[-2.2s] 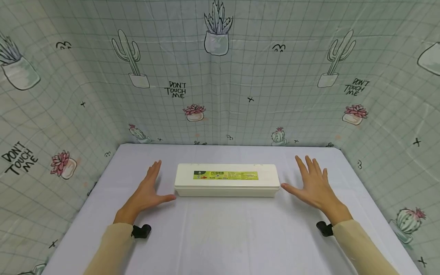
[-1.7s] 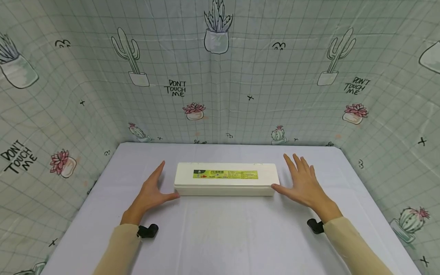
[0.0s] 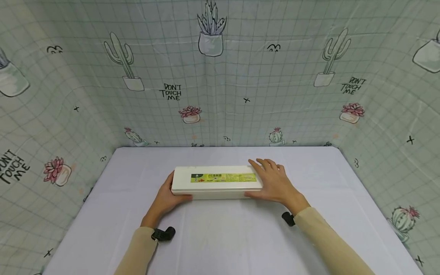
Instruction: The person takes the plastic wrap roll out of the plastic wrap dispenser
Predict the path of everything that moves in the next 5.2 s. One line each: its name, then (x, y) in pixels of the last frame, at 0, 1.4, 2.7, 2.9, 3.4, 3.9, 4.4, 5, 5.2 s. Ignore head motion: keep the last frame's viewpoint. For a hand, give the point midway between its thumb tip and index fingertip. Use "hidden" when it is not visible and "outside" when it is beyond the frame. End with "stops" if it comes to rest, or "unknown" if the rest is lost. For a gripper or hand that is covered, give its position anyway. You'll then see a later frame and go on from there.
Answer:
white dispenser lid with yellow-green label: (224, 178) (223, 178) (228, 172) (229, 171) (234, 168) (242, 162) (252, 158) (260, 154) (264, 154)
right hand: (248, 176) (247, 178) (253, 175) (254, 174) (260, 172) (268, 168) (277, 166) (286, 163) (289, 163)

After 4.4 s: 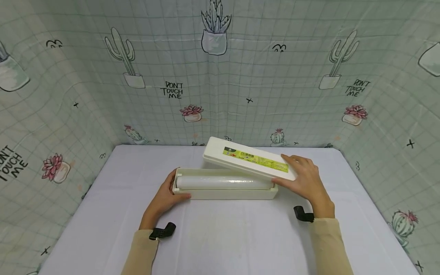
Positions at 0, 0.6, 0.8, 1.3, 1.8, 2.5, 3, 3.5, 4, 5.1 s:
white dispenser lid with yellow-green label: (253, 159) (262, 155) (266, 155) (274, 155) (282, 155) (292, 154) (299, 155) (305, 155) (311, 156) (325, 158)
right hand: (278, 168) (288, 165) (291, 165) (298, 166) (306, 166) (316, 167) (323, 168) (328, 169) (334, 171) (348, 175)

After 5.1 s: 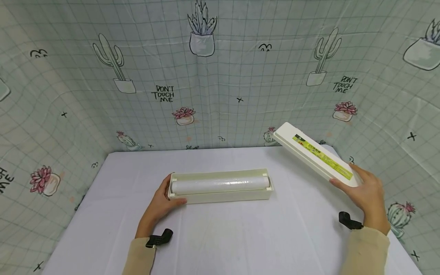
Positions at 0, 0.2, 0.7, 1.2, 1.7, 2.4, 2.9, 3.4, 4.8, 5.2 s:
white dispenser lid with yellow-green label: (318, 155) (320, 157) (323, 159) (323, 160) (323, 162) (324, 164) (325, 167) (328, 168) (327, 169) (327, 173)
right hand: (341, 170) (343, 171) (345, 174) (345, 175) (345, 177) (345, 179) (345, 180) (347, 181) (343, 181) (343, 177)

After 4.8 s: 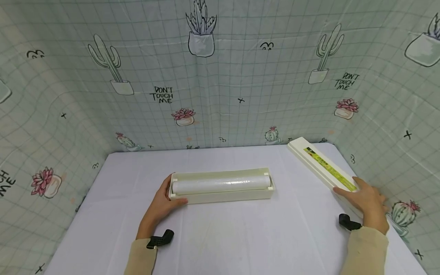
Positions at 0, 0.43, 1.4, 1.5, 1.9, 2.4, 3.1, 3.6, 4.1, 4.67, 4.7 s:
right hand: (346, 180) (345, 177) (310, 161) (306, 160) (284, 160) (256, 166) (249, 177) (249, 181) stops

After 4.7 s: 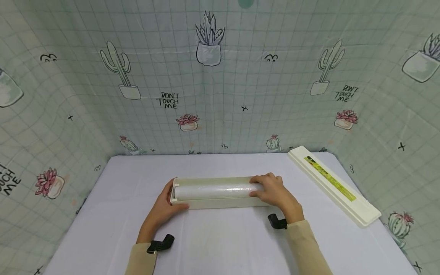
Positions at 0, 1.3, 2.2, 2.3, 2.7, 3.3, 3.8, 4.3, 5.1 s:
plastic wrap roll: (223, 191) (223, 191) (222, 190) (222, 189) (222, 185) (228, 178) (235, 172) (242, 170) (250, 166)
right hand: (251, 187) (248, 188) (246, 187) (246, 186) (247, 183) (255, 178) (262, 175) (268, 173) (276, 171)

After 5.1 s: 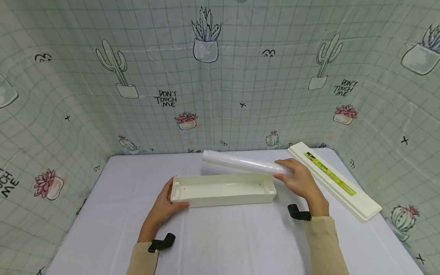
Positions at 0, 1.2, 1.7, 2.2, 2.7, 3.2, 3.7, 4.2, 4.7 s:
plastic wrap roll: (250, 163) (263, 161) (266, 160) (269, 160) (270, 160) (269, 163) (270, 166) stops
right hand: (276, 168) (288, 167) (292, 167) (294, 167) (295, 167) (294, 168) stops

